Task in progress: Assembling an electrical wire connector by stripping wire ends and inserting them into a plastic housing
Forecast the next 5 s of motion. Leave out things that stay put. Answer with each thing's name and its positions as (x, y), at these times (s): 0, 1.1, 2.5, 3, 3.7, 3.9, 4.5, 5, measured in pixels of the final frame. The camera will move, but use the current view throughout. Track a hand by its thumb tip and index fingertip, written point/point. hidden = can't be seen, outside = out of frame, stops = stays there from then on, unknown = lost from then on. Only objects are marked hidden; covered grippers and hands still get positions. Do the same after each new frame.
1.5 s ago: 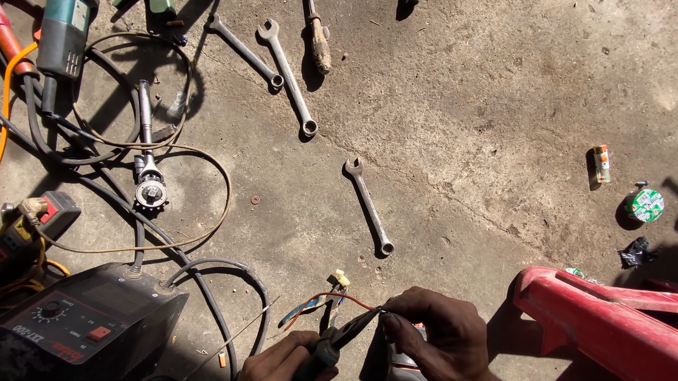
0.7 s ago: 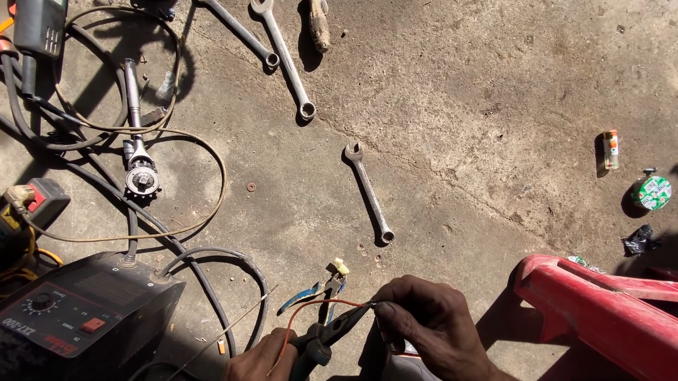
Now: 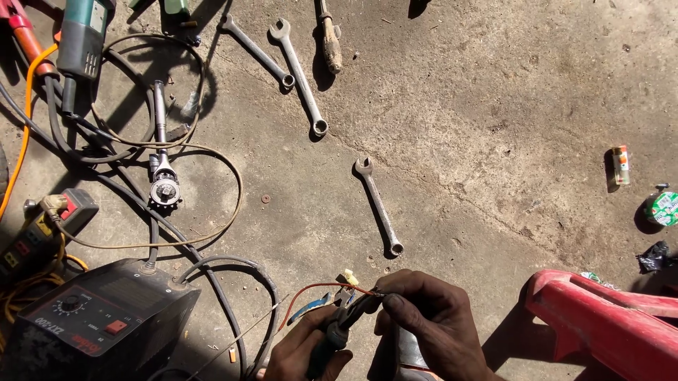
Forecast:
short orange wire: (323, 284) (329, 252) (325, 277) (328, 260) (326, 252) (328, 249) (333, 243) (352, 221)
left hand: (347, 351)/(341, 333) (355, 325)/(346, 320) (345, 331)/(336, 335) (358, 335)/(352, 325) (357, 328)/(349, 332) (351, 324)/(344, 335) (363, 338)/(354, 321) (357, 349)/(349, 340)
right hand: (388, 302)/(382, 296) (389, 305)/(387, 304) (384, 303)/(380, 300) (387, 301)/(381, 294) (381, 302)/(380, 296) (380, 302)/(380, 296) (386, 288)/(382, 277) (382, 300)/(382, 289)

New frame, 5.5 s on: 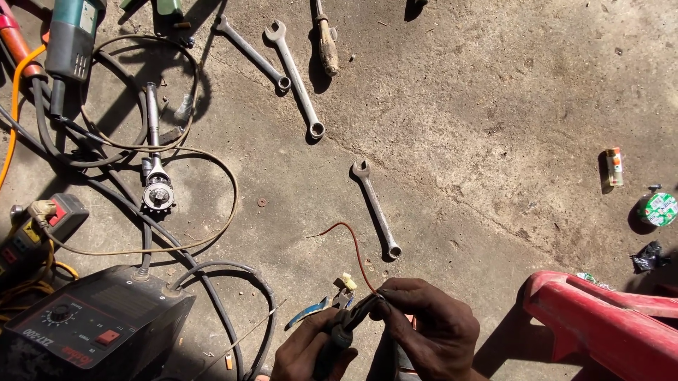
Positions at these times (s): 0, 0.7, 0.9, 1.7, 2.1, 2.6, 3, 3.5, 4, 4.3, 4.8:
short orange wire: (351, 231) (352, 235) (354, 232) (324, 254) (325, 255) (327, 258) (347, 274) (358, 280) (360, 259) (361, 258) (368, 253)
green-handled needle-nose pliers: (342, 332) (344, 337) (343, 335) (284, 280) stops
blue-handled cutting pliers: (316, 308) (316, 308) (316, 308) (316, 308) (316, 308) (316, 308) (316, 308) (341, 319) (380, 324) (379, 321) (370, 299)
left hand: (354, 349)/(345, 339) (352, 342)/(343, 346) (356, 343)/(344, 343) (349, 325)/(364, 303) (346, 313)/(350, 309) (336, 297)/(340, 293) (327, 292)/(328, 289) (323, 330)/(318, 307) (369, 347)/(376, 333) (373, 338)/(380, 310) (364, 323)/(355, 302)
right hand: (379, 307)/(384, 300) (371, 312)/(378, 306) (374, 307)/(379, 301) (379, 310)/(376, 302) (373, 316)/(373, 308) (366, 303)/(368, 297) (356, 288)/(356, 284) (395, 265)/(392, 265) (402, 272)/(400, 267) (396, 279)/(397, 277) (399, 281)/(400, 274)

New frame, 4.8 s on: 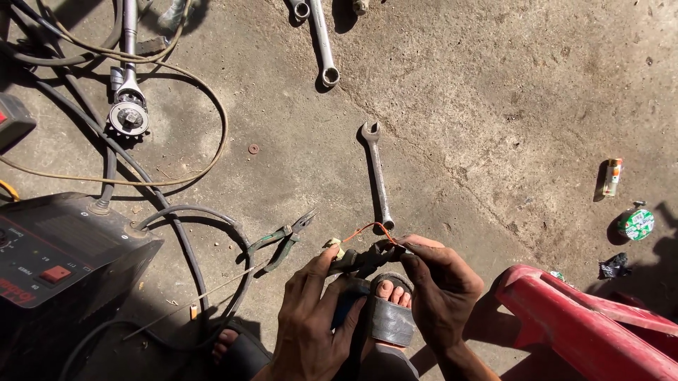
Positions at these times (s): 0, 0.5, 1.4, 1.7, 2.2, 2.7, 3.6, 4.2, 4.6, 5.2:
short orange wire: (377, 224) (390, 219) (365, 253) (374, 254) (371, 261) (362, 261) (328, 254) (340, 320) (284, 249) (338, 279)
blue-handled cutting pliers: (358, 270) (359, 275) (273, 211) stops
white plastic connector housing: (334, 247) (334, 247) (334, 247) (334, 247) (334, 247) (334, 247) (358, 236) (379, 266) (377, 256) (372, 255)
left hand: (364, 297)/(355, 273) (367, 298)/(350, 283) (348, 252)/(330, 208) (367, 258)/(368, 251) (355, 263)/(355, 263) (355, 266)/(351, 267) (323, 262)/(323, 259) (314, 300)/(315, 283) (274, 306)/(263, 299) (345, 353)/(351, 336)
right hand: (408, 258)/(409, 251) (399, 265)/(404, 256) (396, 251)/(393, 250) (388, 259)/(390, 259) (382, 265)/(385, 266) (374, 265)/(369, 253) (359, 251)/(352, 240) (374, 268)/(378, 257) (371, 273)/(381, 253) (366, 273)/(377, 254)

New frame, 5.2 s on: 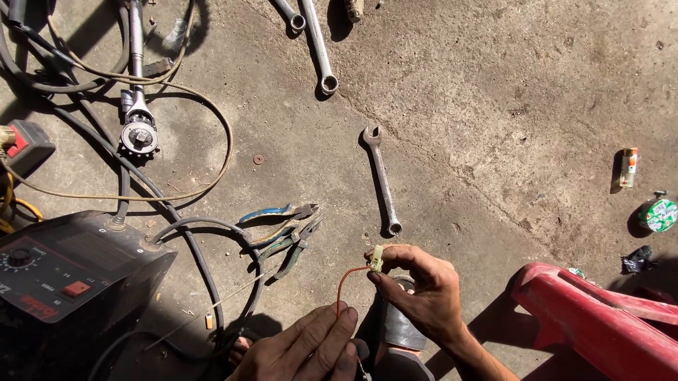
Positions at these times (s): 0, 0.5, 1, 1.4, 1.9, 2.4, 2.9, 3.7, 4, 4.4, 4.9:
short orange wire: (341, 284) (349, 294) (341, 282) (361, 291) (352, 281) (344, 260) (348, 314) (377, 244) (393, 244) (407, 244) (421, 246)
white plastic connector housing: (376, 258) (376, 260) (377, 259) (372, 261) (364, 266) (357, 266) (357, 289) (360, 290) (362, 295) (375, 296) (383, 299)
left hand: (350, 357)/(356, 341) (362, 363)/(367, 345) (354, 347)/(359, 339) (372, 351)/(374, 343) (351, 319)/(349, 308) (351, 278)/(346, 255) (348, 286)/(353, 271) (353, 300)/(350, 287) (356, 308)/(351, 295) (365, 314)/(359, 310) (370, 317)/(365, 314)
right hand: (370, 277)/(380, 258) (371, 277)/(377, 259) (372, 275)/(377, 258) (373, 273)/(377, 256) (363, 280)/(366, 264) (357, 286)/(357, 268) (376, 286)/(363, 267) (371, 285)/(369, 283) (376, 284)/(372, 280) (385, 284)/(386, 287) (396, 280)/(393, 283)

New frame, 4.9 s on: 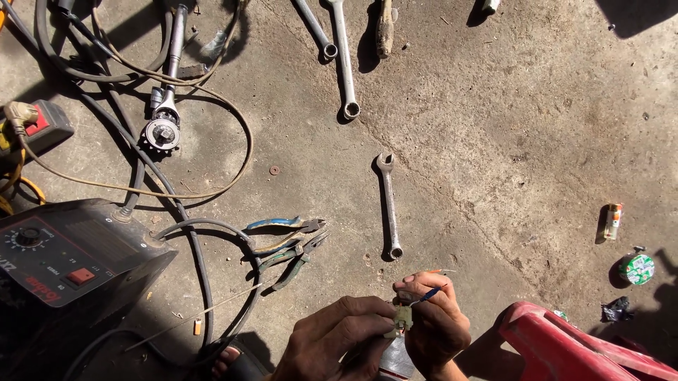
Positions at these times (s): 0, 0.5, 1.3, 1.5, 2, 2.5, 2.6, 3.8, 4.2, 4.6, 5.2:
short orange wire: (432, 272) (431, 272) (382, 274) (387, 270) (397, 279) (392, 268) (391, 265) hidden hidden hidden (390, 259)
white plastic connector housing: (403, 316) (403, 317) (393, 306) (386, 308) (386, 308) (387, 313) (386, 312) (383, 303) (390, 289) (395, 279) (402, 264)
left hand: (393, 331)/(391, 328) (395, 339)/(393, 330) (386, 329)/(387, 309) (383, 339)/(390, 316) (374, 331)/(386, 313) (381, 327)/(386, 319) (382, 328)/(387, 320) (363, 323)/(385, 305) (361, 318)/(380, 309) (355, 312)/(369, 303) (305, 287)/(304, 272)
right hand: (405, 302)/(402, 305) (398, 302)/(398, 298) (399, 316)/(403, 306) (397, 321)/(400, 310) (395, 328)/(392, 311) (391, 323)/(396, 316) (390, 323)/(395, 317) (389, 317)/(388, 300) (386, 318)/(385, 302) (372, 319)/(372, 302) (397, 280)/(413, 262)

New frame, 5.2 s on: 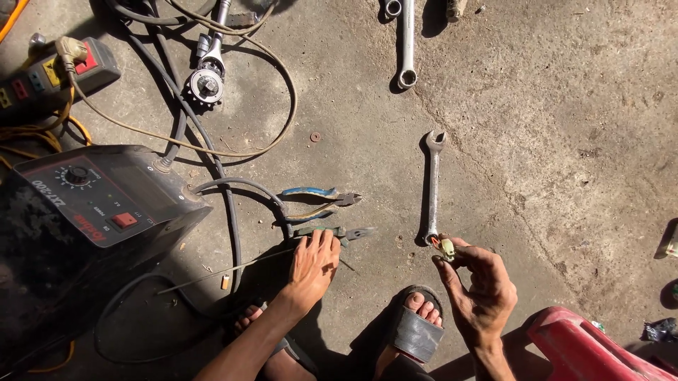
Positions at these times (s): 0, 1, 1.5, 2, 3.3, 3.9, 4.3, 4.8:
short orange wire: (434, 242) (450, 258) (448, 262) (440, 267) (430, 272) (433, 259) (442, 262) (451, 234)
white plastic connector housing: (447, 249) (455, 294) (456, 299) (451, 298) (429, 292) (436, 296) (436, 292) (472, 272)
thin welding rod: (228, 270) (301, 312) (299, 288) (302, 305) (284, 312) (273, 308) (289, 318) (327, 236)
left hand: (333, 257)/(333, 241) (428, 306)/(444, 283) (443, 313)/(458, 280) (432, 306)/(450, 282) (394, 308)/(422, 283) (407, 313)/(430, 285) (418, 294)/(426, 275) (321, 244)/(324, 237)
right hand: (438, 265)/(460, 249) (443, 294)/(460, 290) (447, 295)/(462, 295) (443, 299)/(457, 294) (426, 296)/(432, 289) (430, 294)/(441, 292) (435, 289)/(444, 289) (457, 273)/(477, 270)

